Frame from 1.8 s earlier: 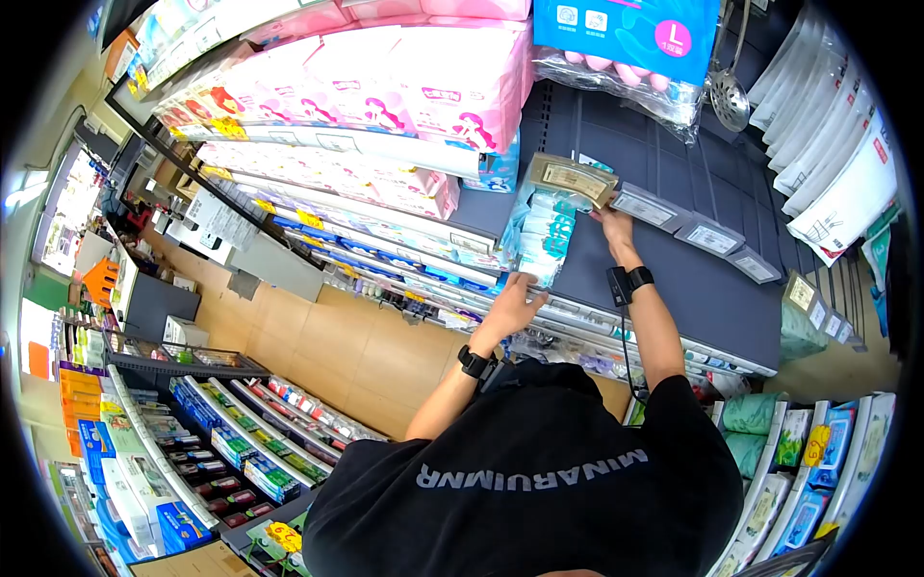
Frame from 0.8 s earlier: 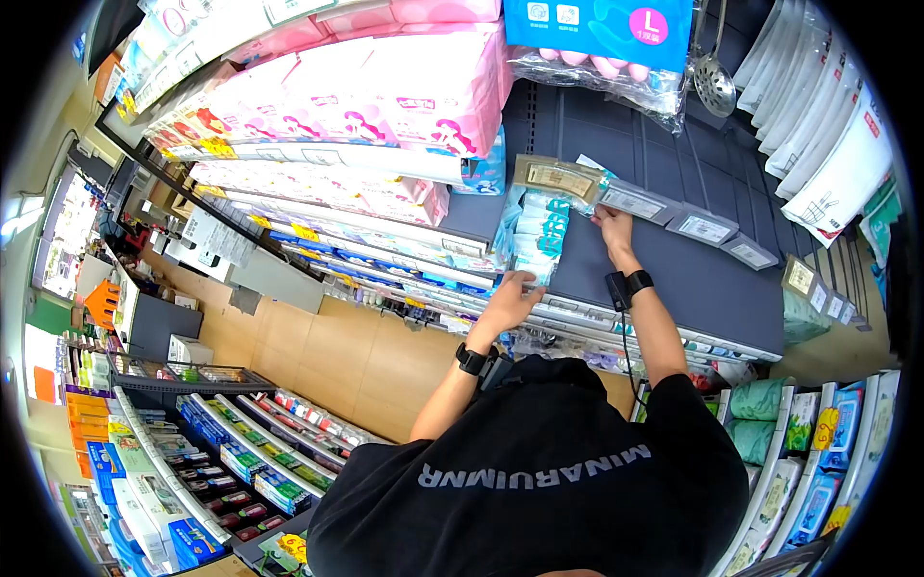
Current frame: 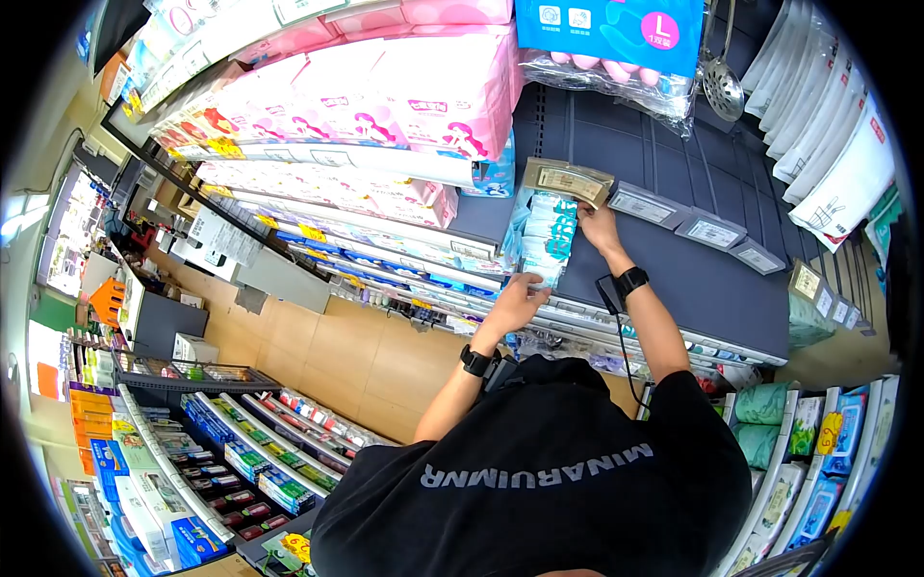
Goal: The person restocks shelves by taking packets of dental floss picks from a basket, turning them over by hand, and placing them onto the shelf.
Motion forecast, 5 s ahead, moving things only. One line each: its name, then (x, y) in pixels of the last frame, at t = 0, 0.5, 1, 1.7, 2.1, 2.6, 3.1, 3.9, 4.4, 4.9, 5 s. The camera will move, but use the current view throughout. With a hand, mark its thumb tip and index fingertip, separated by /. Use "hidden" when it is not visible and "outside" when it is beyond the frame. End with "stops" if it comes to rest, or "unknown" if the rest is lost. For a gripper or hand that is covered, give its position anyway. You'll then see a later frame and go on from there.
left hand: (548, 291)/(538, 279) (548, 290)/(538, 278) (558, 296)/(558, 282) (581, 352)/(587, 335) (607, 435)/(617, 419) (651, 506)/(661, 494) (689, 566)/(699, 561) outside outside unknown
right hand: (579, 208)/(578, 203) (579, 205)/(578, 207) (608, 240)/(602, 225) (678, 374)/(680, 345) (691, 476)/(705, 443) (693, 546)/(709, 523) outside unknown

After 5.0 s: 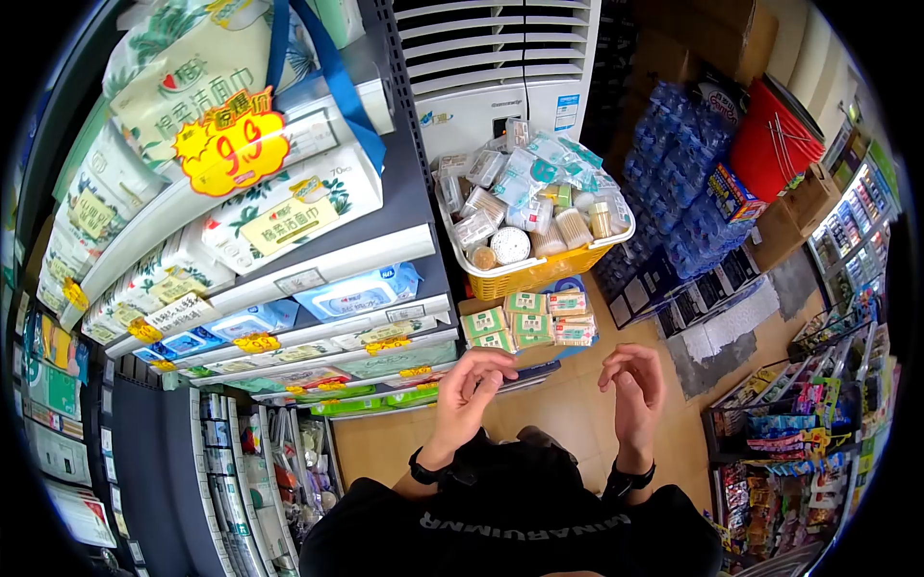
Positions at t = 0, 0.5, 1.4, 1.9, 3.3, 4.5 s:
white air conditioner louvers: (495, 43) (495, 43) (495, 43) (503, 26) (513, 35) (509, 29)
left hand: (499, 376)/(507, 362) (543, 282)/(544, 271) (545, 155)/(528, 145) (473, 67)/(459, 54) (471, 74)/(462, 61) (446, 80)/(446, 69)
right hand: (623, 374)/(621, 350) (641, 257)/(632, 239) (615, 130)/(612, 117) (578, 62)/(574, 46) (580, 64)/(576, 49) (582, 66)/(575, 56)

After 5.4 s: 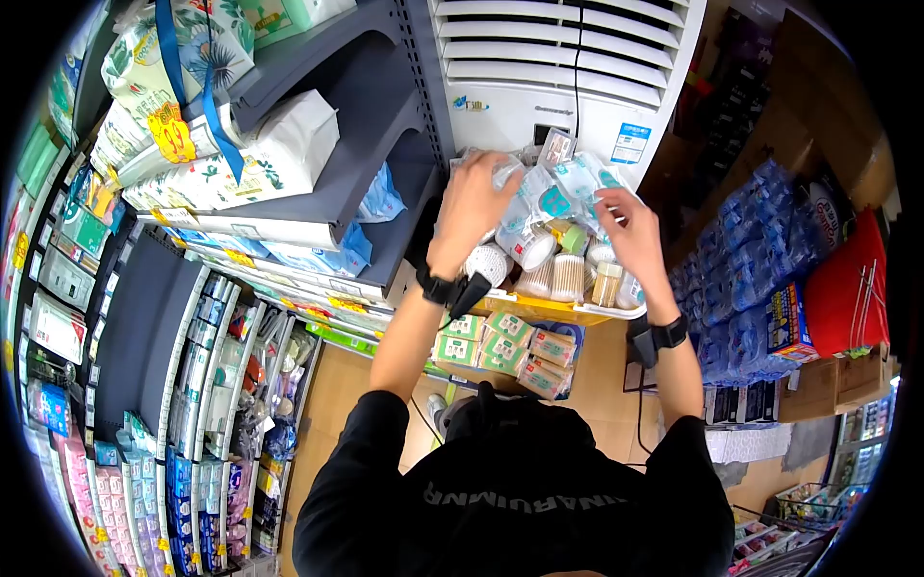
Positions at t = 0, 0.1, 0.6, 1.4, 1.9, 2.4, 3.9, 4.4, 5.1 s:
white and teal floss pick packet: (531, 202) (531, 202) (531, 202) (530, 196) (483, 279) (406, 400) (496, 435) (501, 442) (502, 441)
left hand: (517, 176)/(502, 158) (525, 210)/(511, 186) (543, 238)/(519, 201) (512, 226)/(507, 206) (468, 286)/(479, 296) (402, 388)/(421, 379) (472, 423)/(483, 410) (480, 421)/(485, 403) (498, 434)/(506, 422)
right hand: (600, 209)/(600, 197) (585, 223)/(586, 210) (569, 236)/(573, 220) (565, 252)/(566, 231) (539, 310)/(545, 286) (456, 423)/(467, 406) (529, 445)/(533, 426) (530, 451)/(539, 429) (528, 456)/(538, 429)

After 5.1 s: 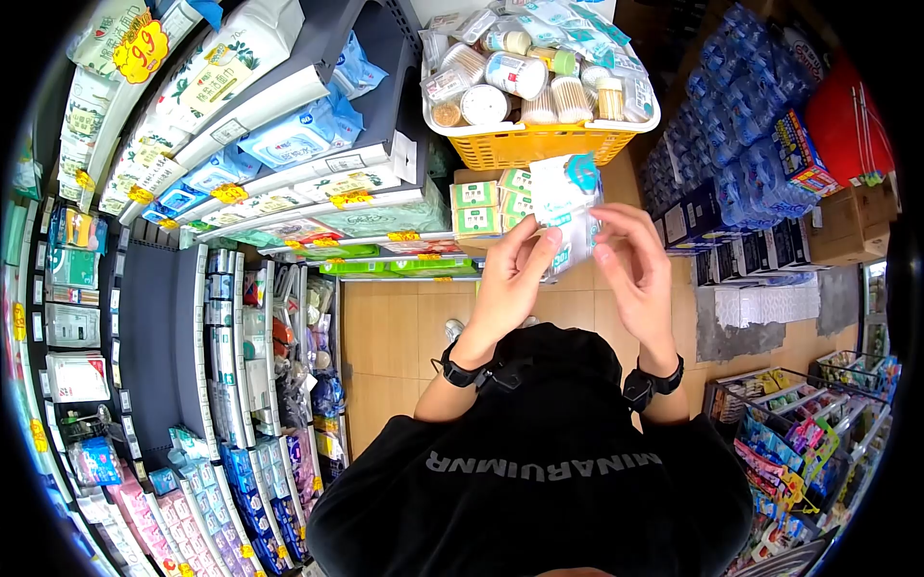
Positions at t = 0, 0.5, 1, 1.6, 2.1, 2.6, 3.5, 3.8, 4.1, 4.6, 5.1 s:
white and teal floss pick packet: (567, 211) (578, 216) (580, 216) (595, 236) (592, 262) (564, 224) (295, 319) (238, 381) (217, 415) (208, 427) (183, 415)
left hand: (555, 236)/(558, 228) (550, 242)/(558, 238) (548, 239)/(545, 222) (554, 241)/(554, 212) (554, 261)/(567, 233) (543, 257)/(533, 227) (298, 351)/(297, 335) (246, 405)/(244, 395) (228, 436)/(224, 429) (215, 446)/(215, 445) (189, 431)/(190, 432)
right hand: (596, 252)/(598, 212) (611, 245)/(618, 218) (611, 247)/(621, 226) (610, 244)/(617, 223) (615, 255)/(617, 236) (599, 250)/(605, 228) (323, 315)/(313, 292) (252, 373)/(242, 355) (224, 405)/(220, 394) (212, 415)/(209, 410) (183, 404)/(181, 401)

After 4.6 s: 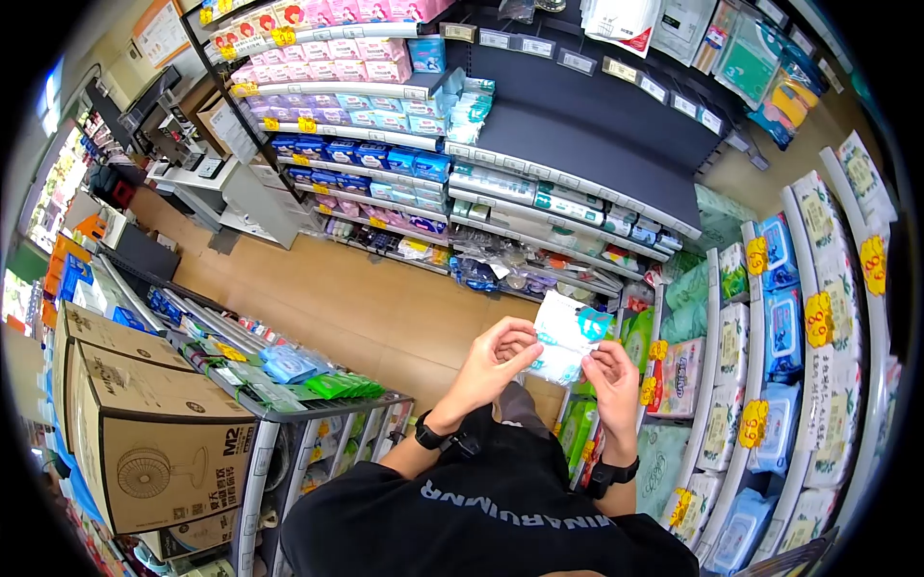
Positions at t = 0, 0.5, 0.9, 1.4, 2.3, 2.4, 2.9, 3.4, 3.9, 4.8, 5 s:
white and teal floss pick packet: (567, 339) (573, 225) (540, 176) (504, 117) (490, 96) (490, 96) (486, 98) (478, 101) stops
left hand: (539, 351)/(534, 332) (549, 240)/(541, 226) (520, 193)/(512, 180) (484, 126)/(480, 115) (471, 134)/(464, 130) stops
right hand: (583, 361)/(589, 348) (590, 245)/(592, 237) (560, 194)/(560, 188) (519, 129)/(521, 128) (505, 96)/(507, 93) (504, 95)/(506, 95) (501, 96)/(503, 95) (492, 103)/(493, 104) (492, 107)/(495, 109) (480, 92)/(491, 103) (483, 91)/(490, 99)

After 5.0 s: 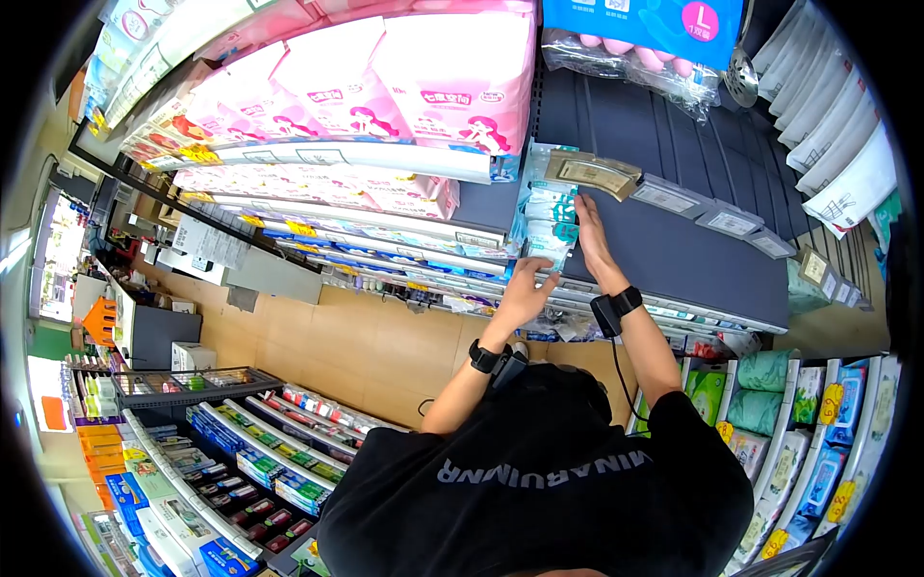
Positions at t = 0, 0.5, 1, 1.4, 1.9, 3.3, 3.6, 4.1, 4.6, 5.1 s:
left hand: (555, 277)/(550, 264) (603, 303)/(604, 285) (716, 432)/(721, 418) (710, 544)/(717, 538) outside unknown
right hand: (579, 195)/(579, 191) (665, 252)/(648, 242) (749, 458)/(753, 440) (714, 571)/(724, 561) outside unknown

